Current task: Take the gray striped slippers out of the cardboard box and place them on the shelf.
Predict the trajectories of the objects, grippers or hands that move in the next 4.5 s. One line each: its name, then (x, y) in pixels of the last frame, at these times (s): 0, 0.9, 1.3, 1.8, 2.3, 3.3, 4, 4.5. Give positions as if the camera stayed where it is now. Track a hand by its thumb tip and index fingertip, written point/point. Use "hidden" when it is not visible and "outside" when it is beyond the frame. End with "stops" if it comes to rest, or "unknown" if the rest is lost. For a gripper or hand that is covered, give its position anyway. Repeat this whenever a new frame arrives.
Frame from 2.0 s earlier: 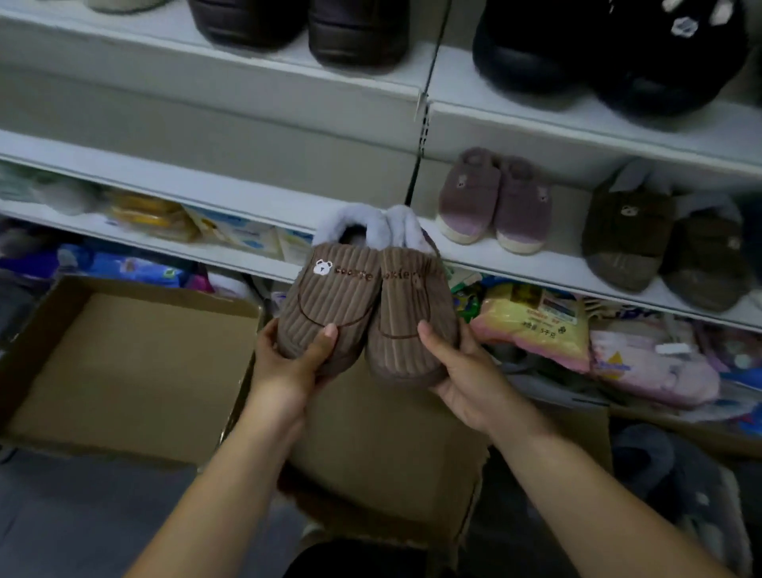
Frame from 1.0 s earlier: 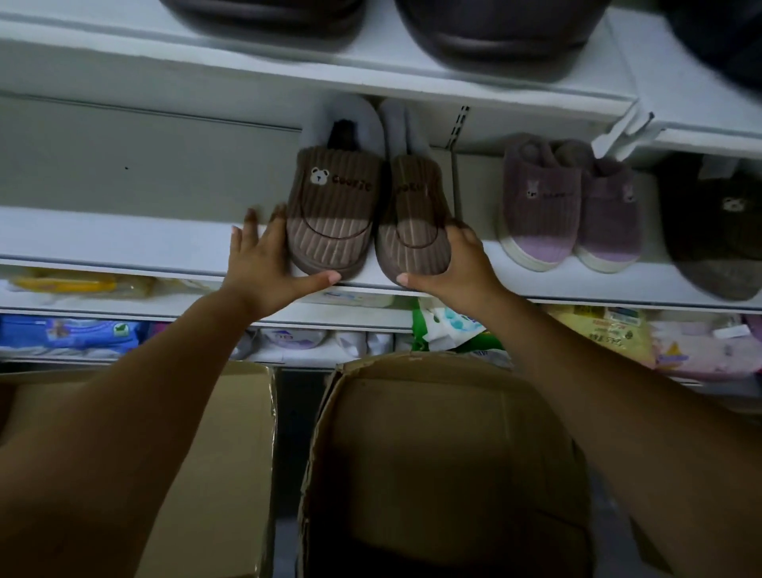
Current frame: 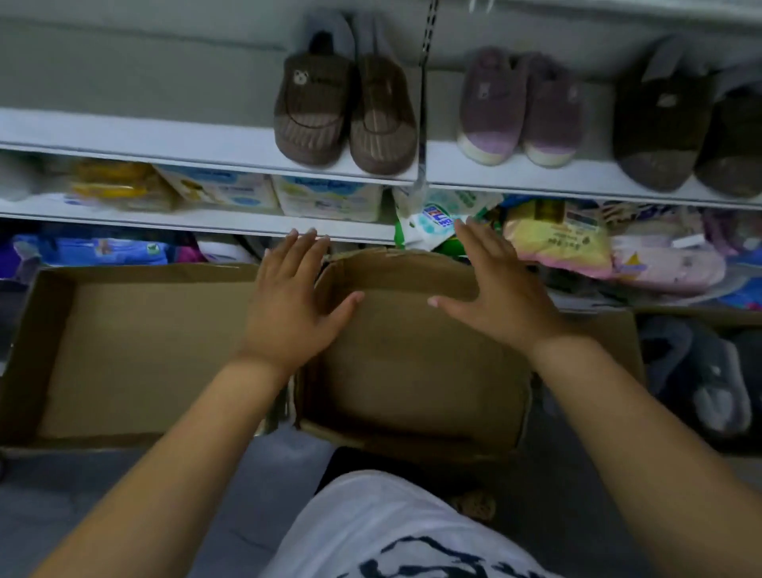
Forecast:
gray striped bear slipper: (718, 384) (718, 384) (718, 384) (718, 384) (723, 373) (681, 373) (712, 376) (694, 384)
gray striped bear slipper: hidden outside outside outside outside (742, 381) (745, 397) (709, 372)
left hand: (355, 289)/(322, 240) outside outside outside outside/(752, 384) (732, 353)/(683, 335) outside/(729, 346) (736, 370)/(721, 373)
right hand: (430, 295)/(459, 216) outside outside outside outside outside outside (758, 350)/(749, 350)

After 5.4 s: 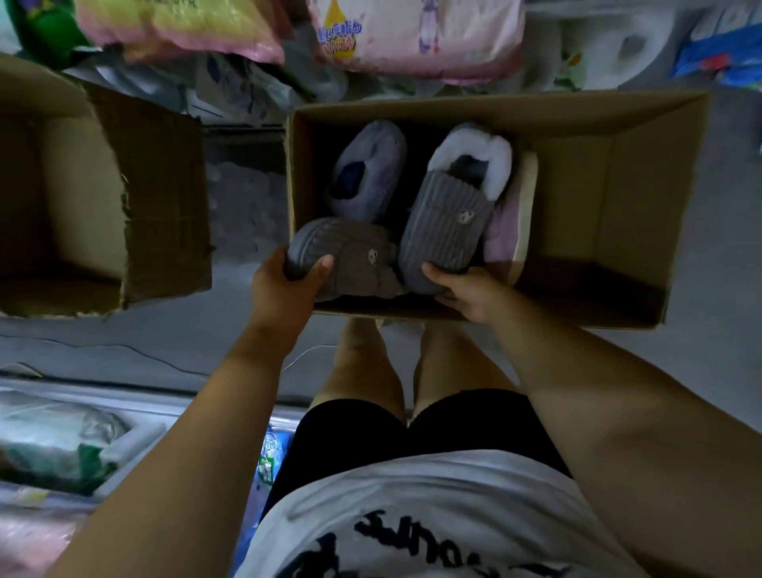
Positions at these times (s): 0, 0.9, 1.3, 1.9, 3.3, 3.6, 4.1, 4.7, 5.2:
gray striped bear slipper: (345, 259) outside outside outside outside outside outside outside outside
gray striped bear slipper: (452, 211) outside hidden outside outside outside outside outside outside
left hand: (328, 257)/(313, 253) outside outside outside outside outside outside outside outside
right hand: (419, 265)/(433, 261) (92, 362)/(125, 304) outside outside outside outside outside outside outside

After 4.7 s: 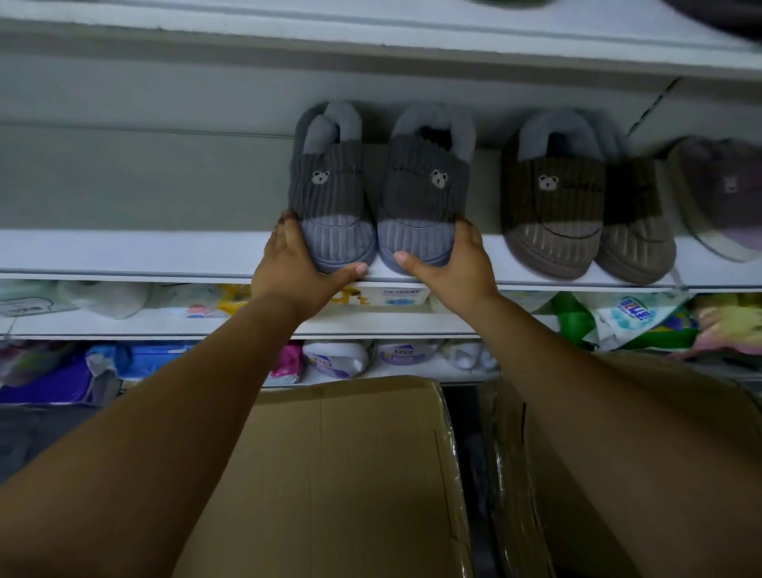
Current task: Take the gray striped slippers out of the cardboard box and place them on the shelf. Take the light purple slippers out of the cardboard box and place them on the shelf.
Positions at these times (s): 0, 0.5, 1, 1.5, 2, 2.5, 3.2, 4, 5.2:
gray striped bear slipper: (331, 188) (345, 222) stops
left hand: (368, 264)/(294, 214) (378, 287)/(335, 197) unknown
right hand: (399, 255)/(449, 218) (459, 327)/(489, 220) unknown

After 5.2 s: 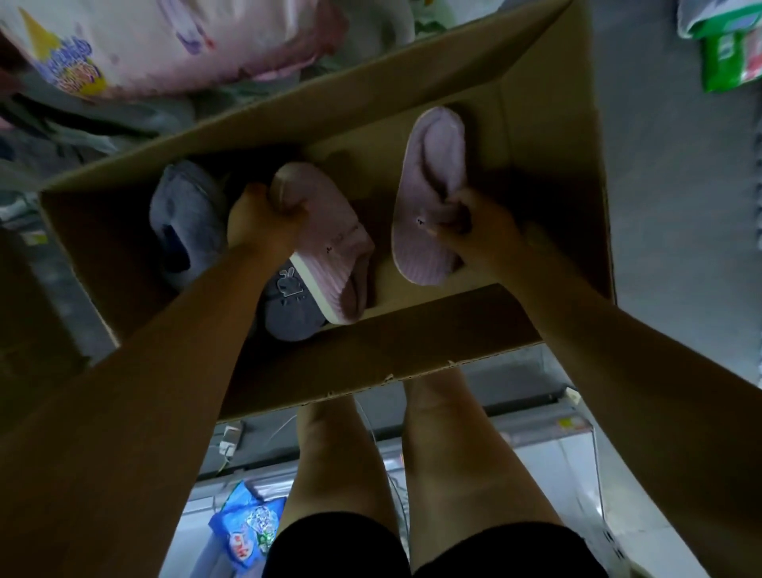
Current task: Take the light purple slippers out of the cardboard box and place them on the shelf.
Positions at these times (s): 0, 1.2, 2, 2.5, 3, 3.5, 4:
light purple bunny slipper: (430, 197) (427, 194) (367, 243) outside hidden hidden hidden
light purple bunny slipper: (326, 243) (496, 199) (474, 234) outside hidden hidden hidden
left hand: (304, 203)/(273, 203) (426, 216)/(397, 231) (374, 284)/(341, 263) outside unknown
right hand: (424, 221)/(439, 201) (490, 244)/(519, 217) (459, 267)/(490, 220) outside/(141, 488) unknown

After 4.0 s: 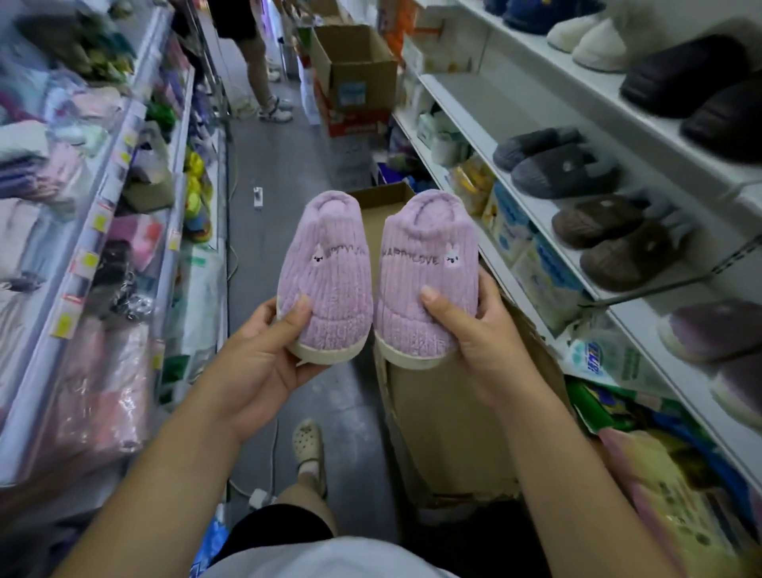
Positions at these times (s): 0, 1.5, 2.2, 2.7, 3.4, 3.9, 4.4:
light purple bunny slipper: (325, 277) (403, 97) (473, 126) (497, 130) stops
light purple bunny slipper: (426, 279) (432, 102) (485, 129) (506, 128) (507, 120) stops
left hand: (305, 305)/(315, 287) (389, 77)/(380, 74) (455, 98)/(457, 101) (464, 123)/(478, 109) (465, 112)/(480, 108) (453, 101)/(475, 91) (457, 141)/(502, 120)
right hand: (422, 297)/(447, 257) (426, 93)/(442, 96) (481, 117)/(486, 130) (472, 128)/(496, 142) (469, 122)/(503, 132) (454, 124)/(491, 118) (450, 177)/(510, 166)

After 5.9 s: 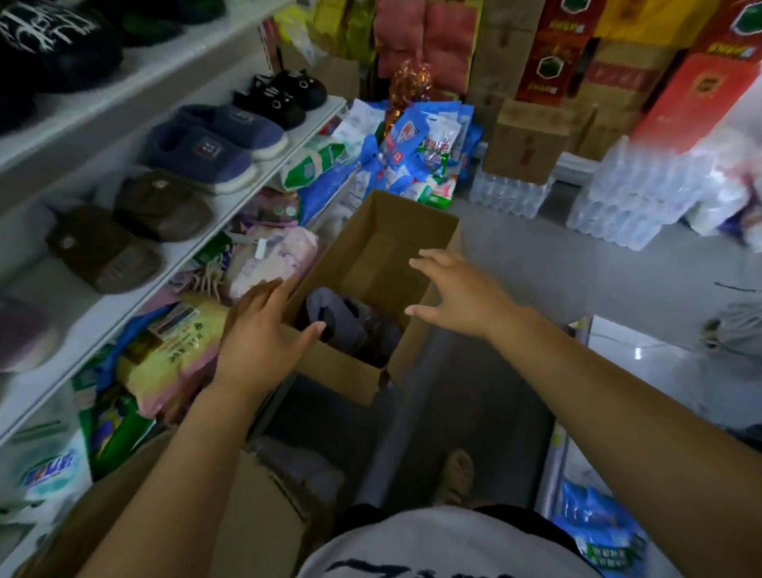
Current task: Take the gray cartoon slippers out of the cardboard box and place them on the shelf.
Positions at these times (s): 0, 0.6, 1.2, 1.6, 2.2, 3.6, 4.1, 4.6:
gray plush cartoon rabbit slipper: (333, 319) (333, 319) (333, 319) (336, 324) (354, 310) (333, 293) outside hidden
gray plush cartoon rabbit slipper: (374, 331) (374, 331) (374, 331) (368, 325) (377, 296) (354, 262) (148, 424) outside
left hand: (321, 323)/(290, 279) (355, 300)/(325, 298) (348, 320)/(328, 320) (351, 322)/(338, 334) (371, 316)/(348, 325) (351, 283)/(346, 311) (218, 575)/outside unknown
right hand: (407, 308)/(412, 255) (398, 264)/(393, 240) (373, 305)/(368, 302) (372, 313)/(372, 309) (388, 288)/(388, 268) (376, 238)/(367, 250) (230, 384)/(192, 412) outside

